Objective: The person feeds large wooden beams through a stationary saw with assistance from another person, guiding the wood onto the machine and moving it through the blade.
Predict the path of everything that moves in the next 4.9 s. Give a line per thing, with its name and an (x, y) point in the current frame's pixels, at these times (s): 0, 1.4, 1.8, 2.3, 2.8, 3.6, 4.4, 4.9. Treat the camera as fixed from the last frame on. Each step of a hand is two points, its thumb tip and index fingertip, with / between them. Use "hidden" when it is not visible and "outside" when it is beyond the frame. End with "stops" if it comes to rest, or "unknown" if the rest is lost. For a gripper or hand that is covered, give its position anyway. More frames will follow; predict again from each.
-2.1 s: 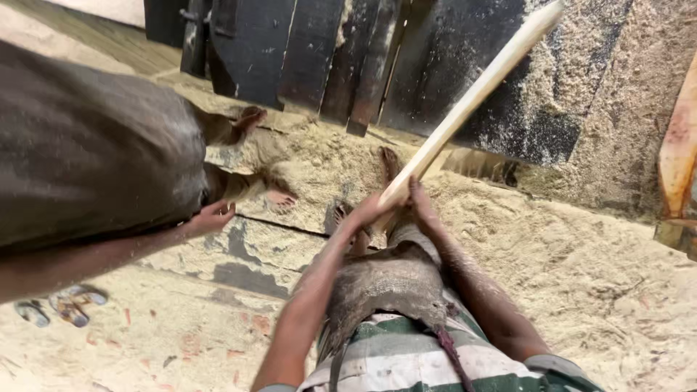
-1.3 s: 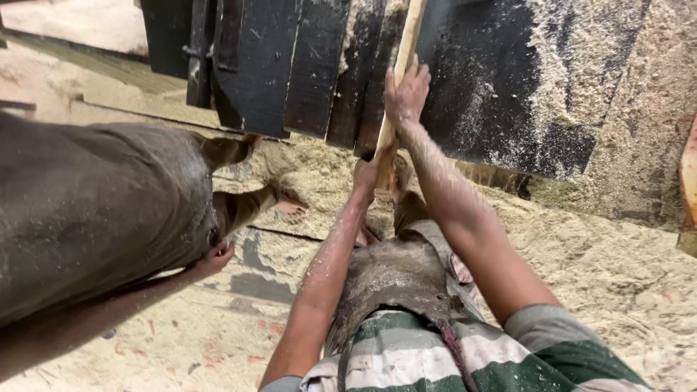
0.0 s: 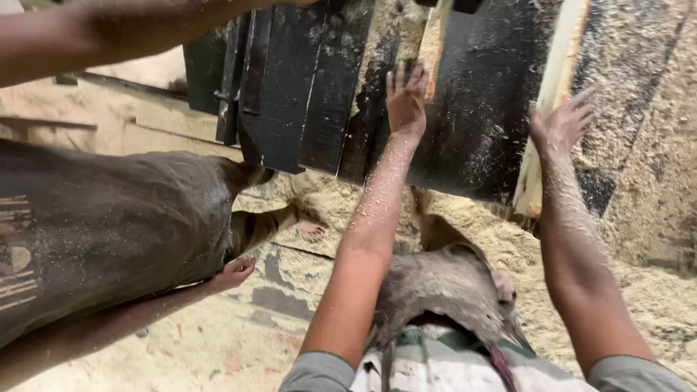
narrow plank with orange-brown edge: (555, 93) (408, 117) (427, 42) (430, 28) (450, 18) outside hidden hidden
curved reddish-orange wood slab: outside outside outside outside outside outside (665, 156) (442, 159)
left hand: (415, 82)/(425, 61) (385, 243)/(382, 241) (422, 155)/(391, 106) (405, 135)/(403, 87) (404, 123)/(412, 103) (385, 181)/(384, 166) (501, 202)/(486, 182) (414, 271)/(403, 256)
right hand: (532, 93)/(577, 71) (378, 166)/(402, 157) (392, 105)/(424, 92) (411, 68)/(433, 52) (428, 97)/(445, 75) (617, 224)/(679, 235) (527, 220)/(543, 193) (433, 253)/(446, 236)

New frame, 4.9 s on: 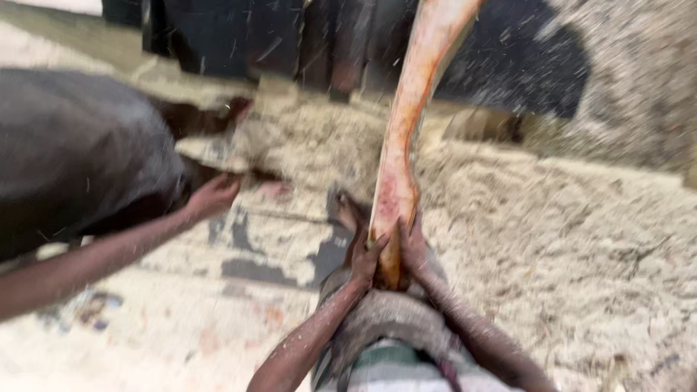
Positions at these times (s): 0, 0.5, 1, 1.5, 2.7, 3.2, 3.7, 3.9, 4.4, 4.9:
curved reddish-orange wood slab: (407, 114) (384, 111) (422, 59) outside outside outside outside outside (389, 79) (350, 103)
left hand: (384, 240)/(373, 227) (367, 216)/(360, 219) (420, 165)/(393, 135) (424, 43)/(396, 12) (425, 42)/(428, 9) (402, 118)/(411, 88) (359, 213)/(353, 206) (353, 218)/(347, 209) (387, 198)/(369, 179) (354, 208)/(343, 200)
right hand: (403, 219)/(416, 203) (382, 199)/(398, 182) (424, 150)/(447, 129) (436, 45)/(453, 30) outside outside (504, 30)/(546, 1) (502, 46)/(541, 28) (380, 113)/(414, 75) (333, 167)/(368, 124)

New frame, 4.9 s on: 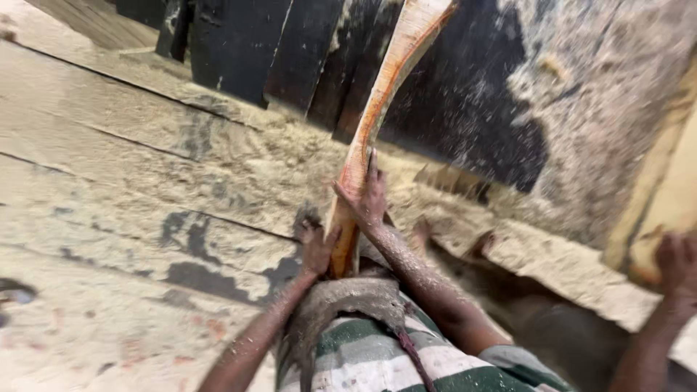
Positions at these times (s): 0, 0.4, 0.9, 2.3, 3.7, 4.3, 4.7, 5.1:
curved reddish-orange wood slab: (370, 125) (395, 51) (399, 36) outside (359, 117) (376, 67) (385, 60) (403, 57)
left hand: (337, 229)/(324, 218) (387, 189)/(356, 130) (396, 123)/(371, 62) (390, 78)/(386, 49) (311, 233)/(311, 225) (374, 159)/(350, 100) (360, 133)/(355, 87) (359, 116)/(370, 88)
right hand: (332, 183)/(377, 148) (354, 119)/(403, 91) (375, 46)/(421, 32) outside (312, 183)/(350, 159) (354, 103)/(382, 84) (381, 80)/(395, 64) (405, 96)/(402, 85)

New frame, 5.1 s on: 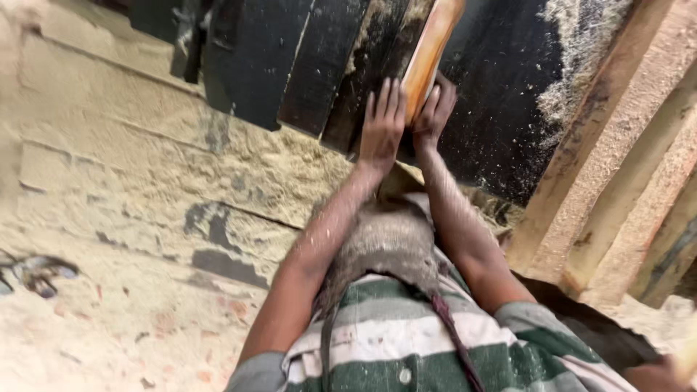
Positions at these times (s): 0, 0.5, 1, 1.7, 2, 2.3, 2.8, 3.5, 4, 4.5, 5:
curved reddish-orange wood slab: (430, 54) (442, 12) hidden hidden hidden hidden hidden hidden hidden hidden hidden
thin pale plank with bark edge: hidden (652, 188) (652, 188) (595, 167) (468, 154) (397, 155) (386, 86) (401, 53) (415, 16) (406, 33) (397, 37)
thick brown sawdust-covered beam: (599, 136) (599, 136) (599, 136) (599, 136) (599, 136) (599, 136) (599, 136) (599, 136) (599, 136) (599, 136) (533, 184)
left hand: (387, 119)/(396, 91) (399, 109)/(392, 82) (322, 258)/(317, 247) (370, 214)/(367, 199) (394, 231)/(380, 215) (355, 267)/(350, 264) (363, 175)/(359, 187) (376, 160)/(359, 128) (403, 76)/(391, 42) (416, 88)/(372, 54) (481, 246)/(458, 215)
right hand: (435, 93)/(432, 80) (470, 18)/(465, 5) unknown

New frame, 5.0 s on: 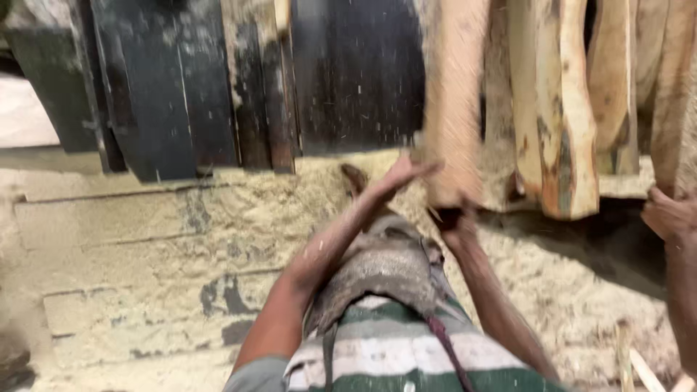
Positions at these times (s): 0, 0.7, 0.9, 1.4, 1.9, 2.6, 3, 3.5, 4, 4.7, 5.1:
thick brown sawdust-covered beam: (455, 87) (338, 150) (313, 147) (337, 50) (335, 6) outside outside outside outside (371, 1) (357, 63)
left hand: (438, 164)/(416, 153) (330, 278)/(321, 264) (318, 283)/(312, 270) (336, 176)/(305, 155) (329, 46)/(311, 25) (315, 73)/(304, 48) (309, 47)/(301, 9) (300, 63)/(291, 35) (293, 261)/(286, 260) (322, 184)/(312, 170) (371, 179)/(354, 170)
right hand: (466, 198)/(446, 190) (348, 223)/(359, 207) (326, 228)/(339, 203) (352, 134)/(366, 122) (357, 43)/(357, 20) (340, 20)/(351, 10) outside outside (435, 50)/(485, 41) (377, 13)/outside (341, 119)/(374, 80)

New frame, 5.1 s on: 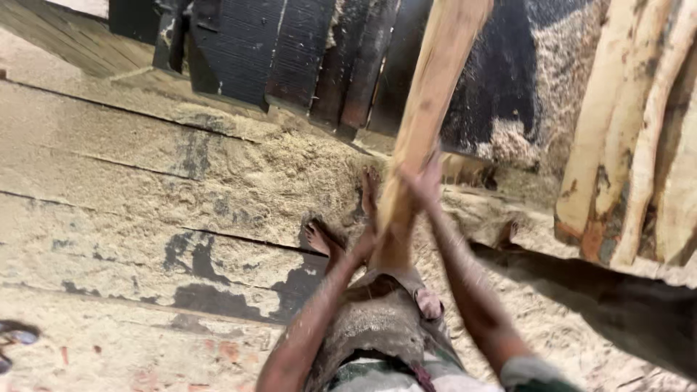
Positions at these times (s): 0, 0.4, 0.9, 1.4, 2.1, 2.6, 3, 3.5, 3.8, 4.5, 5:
thick brown sawdust-covered beam: (427, 109) (392, 117) (419, 48) (419, 10) (427, 9) outside hidden hidden hidden (417, 136) (401, 91)
left hand: (398, 230)/(380, 210) (349, 254)/(344, 242) (407, 181)/(372, 126) (434, 76)/(398, 19) (381, 105)/(390, 73) (405, 57)/(391, 26) (312, 250)/(300, 240) (323, 220)/(315, 210) (330, 202)/(320, 189) (371, 255)/(356, 235) (354, 216)/(347, 209)
right hand: (393, 163)/(439, 134) (346, 199)/(385, 165) (376, 116)/(430, 84) (401, 4)/outside (434, 70)/(434, 60) outside (479, 47)/(518, 24) (502, 131)/(481, 107) (514, 80)/(504, 75) (371, 199)/(413, 167) (352, 164)/(376, 138)

